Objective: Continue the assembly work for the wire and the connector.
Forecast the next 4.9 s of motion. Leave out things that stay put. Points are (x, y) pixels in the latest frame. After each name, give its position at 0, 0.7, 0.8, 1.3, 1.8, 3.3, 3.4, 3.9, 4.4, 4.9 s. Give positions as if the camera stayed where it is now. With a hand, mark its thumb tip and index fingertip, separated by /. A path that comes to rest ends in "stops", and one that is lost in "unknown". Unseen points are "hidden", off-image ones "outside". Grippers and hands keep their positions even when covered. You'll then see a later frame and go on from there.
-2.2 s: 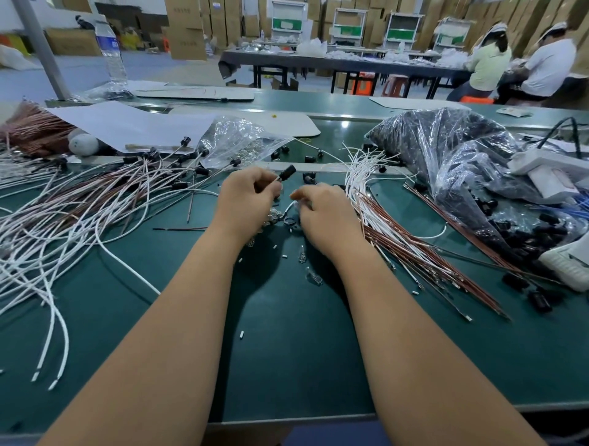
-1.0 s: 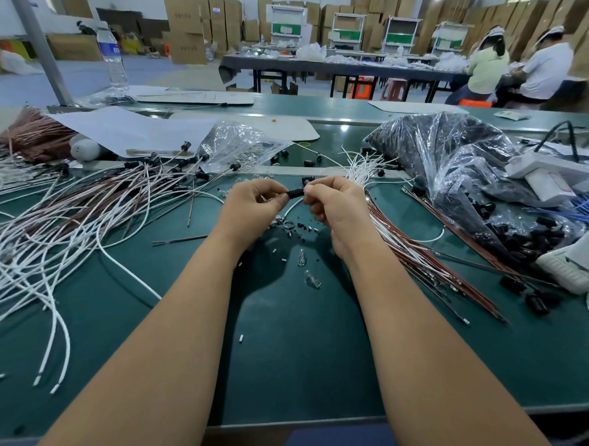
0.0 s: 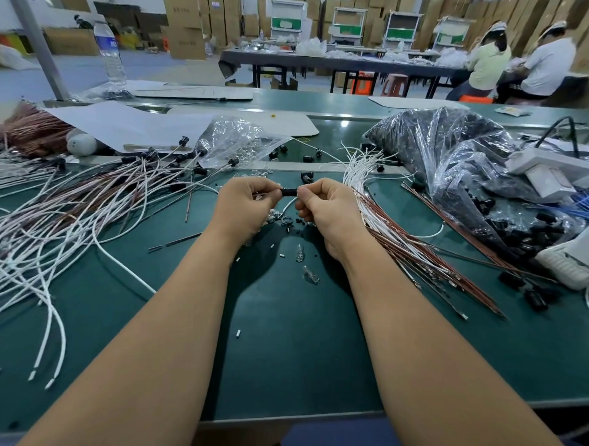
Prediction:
left hand: (279, 193)/(283, 193) (281, 190)/(285, 188) (282, 192)/(286, 192) (279, 193)/(284, 196) (282, 191)/(289, 191) (123, 169)/(79, 133) (157, 169)/(128, 121) (299, 196)/(302, 188) (298, 200)/(304, 206) (296, 202)/(303, 209)
right hand: (300, 190)/(299, 196) (304, 182)/(302, 186) (305, 183)/(302, 188) (298, 189)/(296, 193) (299, 181)/(296, 186) (359, 201)/(351, 190) (355, 197)/(345, 187) (379, 203)/(374, 189) (368, 205)/(360, 204) (345, 180)/(355, 188)

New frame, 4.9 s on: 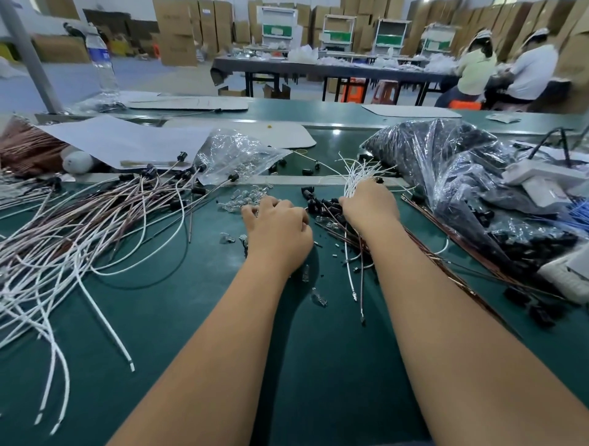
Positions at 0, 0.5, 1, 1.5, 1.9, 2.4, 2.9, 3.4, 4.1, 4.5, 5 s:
black socket connector: hidden hidden hidden hidden hidden hidden hidden hidden (281, 193) (287, 197) (297, 200)
white wire: hidden hidden (332, 172) (331, 156) (300, 200) (307, 199) (321, 201) (313, 199) (302, 196) (300, 201) (309, 201)
left hand: (299, 220)/(306, 226) (299, 219)/(306, 223) (292, 192)/(311, 161) (283, 194)/(282, 200) (298, 196)/(285, 212) (277, 194)/(269, 215) (287, 213)/(295, 184) (306, 219)/(307, 218) (268, 199)/(276, 189) (275, 202)/(283, 191) (291, 209)/(290, 185)
right hand: (346, 194)/(357, 203) (367, 197)/(364, 196) (327, 187)/(321, 187) (382, 194)/(377, 161) (325, 199)/(310, 195) (315, 205)/(312, 193) (316, 196)/(318, 191) (333, 178)/(331, 211) (308, 200)/(302, 202) (311, 204)/(302, 204) (315, 199)/(305, 199)

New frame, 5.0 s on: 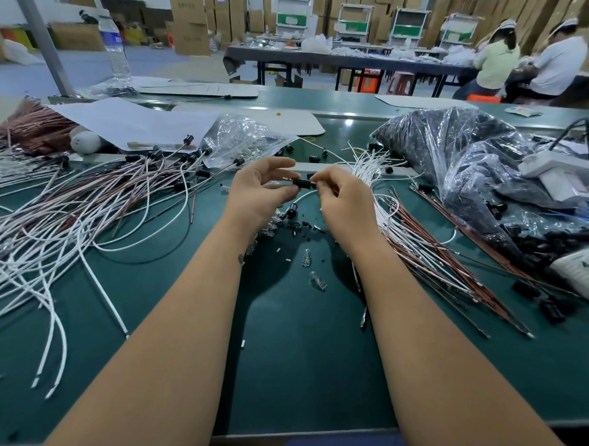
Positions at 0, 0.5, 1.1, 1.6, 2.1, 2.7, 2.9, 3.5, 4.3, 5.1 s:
black socket connector: (302, 183) (304, 186) (292, 185) (333, 181) (322, 184) (320, 182) (307, 187) (302, 192) (301, 180) (305, 174)
white wire: (314, 184) hidden hidden (152, 241) (181, 209) (198, 215) (199, 191) (181, 246) (168, 252) (165, 255)
left hand: (295, 192)/(294, 166) (294, 185)/(297, 170) (278, 177)/(286, 165) (209, 187)/(221, 173) (233, 176)/(242, 175) (248, 186)/(258, 174) (285, 177)/(292, 175) (294, 189)/(299, 188) (286, 179)/(291, 179) (298, 176)/(298, 174)
right hand: (320, 183)/(310, 182) (301, 190)/(297, 184) (296, 186)/(294, 184) (333, 181)/(337, 176) (325, 184)/(329, 187) (324, 182)/(325, 184) (308, 189)/(308, 187) (302, 195)/(303, 196) (317, 178)/(314, 178) (320, 171)/(314, 170)

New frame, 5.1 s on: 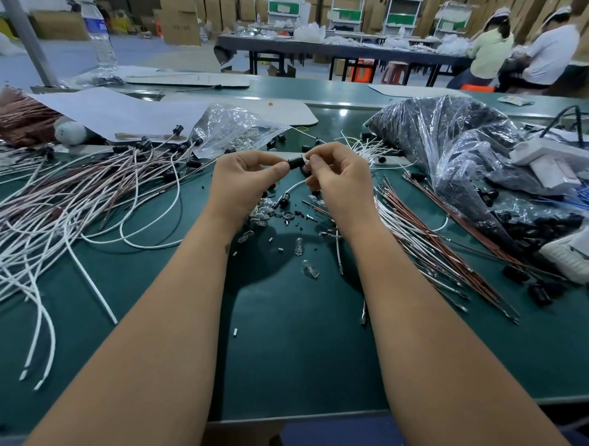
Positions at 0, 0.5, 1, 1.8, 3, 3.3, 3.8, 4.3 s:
brown wire: hidden hidden hidden (314, 159) (350, 161) (385, 155) (376, 154) (355, 156)
left hand: (289, 165)/(290, 162) (292, 172)/(297, 167) (293, 161)/(293, 161) (266, 151)/(267, 150) (279, 159)/(281, 162) (275, 161)/(276, 163) (278, 163)/(281, 166) (276, 159)/(281, 163)
right hand: (311, 160)/(305, 158) (312, 160)/(300, 168) (406, 201)/(412, 197) (352, 143)/(352, 139) (321, 160)/(319, 160) (348, 151)/(349, 150) (330, 154)/(329, 154) (309, 159)/(305, 161)

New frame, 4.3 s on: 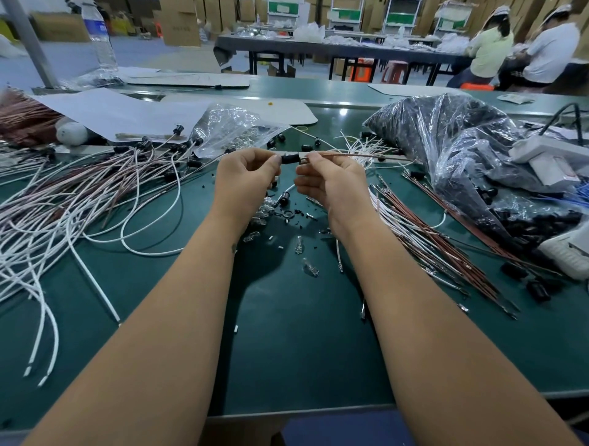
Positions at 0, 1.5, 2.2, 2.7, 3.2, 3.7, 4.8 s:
black socket connector: (290, 158) (296, 164) (291, 164) (295, 160) (297, 162) (301, 162) (262, 155)
white wire: (149, 254) (148, 257) (145, 260) (146, 258) (148, 259) (149, 260) (133, 271)
brown wire: (354, 154) hidden (319, 154) (318, 155) (199, 203) (196, 208) (165, 225)
left hand: (276, 158)/(281, 162) (287, 170)/(290, 174) (281, 173)/(285, 171) (282, 168)/(288, 170) (284, 167)/(288, 170) (292, 168)/(294, 173) (255, 162)/(259, 162)
right hand: (309, 157)/(305, 159) (307, 165)/(305, 162) (332, 141)/(333, 144) (331, 146)/(330, 152) (332, 148)/(311, 158) (313, 161)/(312, 160) (271, 200)/(265, 192)

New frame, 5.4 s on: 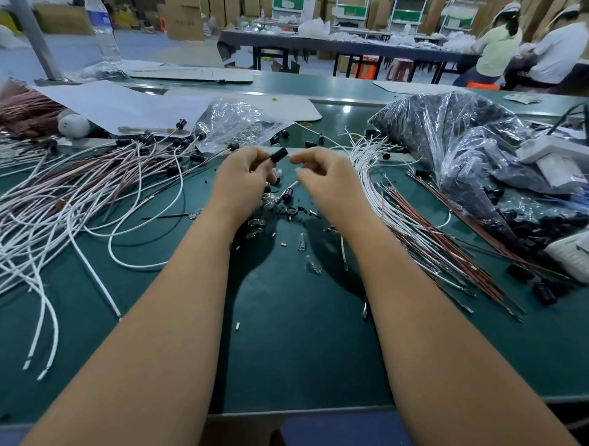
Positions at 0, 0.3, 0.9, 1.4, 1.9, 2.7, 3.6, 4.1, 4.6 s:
black socket connector: (278, 154) (296, 164) (301, 170) (301, 171) (305, 167) (321, 147) hidden hidden hidden
white wire: (134, 267) (138, 266) (139, 265) (137, 266) (142, 266) (157, 187) hidden hidden hidden
brown wire: (173, 216) (175, 214) (176, 213) (174, 213) (180, 214) (260, 140) hidden hidden hidden
small clear bulb: hidden (316, 165) (312, 166) hidden hidden (335, 150) hidden hidden hidden
white wire: hidden hidden hidden hidden hidden hidden hidden (354, 151) (323, 146)
left hand: (271, 161)/(275, 167) (285, 169)/(290, 172) (290, 175)/(294, 178) (294, 175)/(294, 180) (299, 171)/(299, 177) (198, 145)/(205, 166) (255, 135)/(267, 131) (289, 163)/(315, 145) (279, 145)/(287, 153)
right hand: (300, 174)/(290, 164) (319, 158)/(320, 157) (316, 161)/(318, 161) (312, 167)/(310, 171) (314, 163)/(310, 168) (344, 146)/(340, 141) (394, 172)/(378, 166) (369, 167)/(363, 165) (367, 152)/(356, 147)

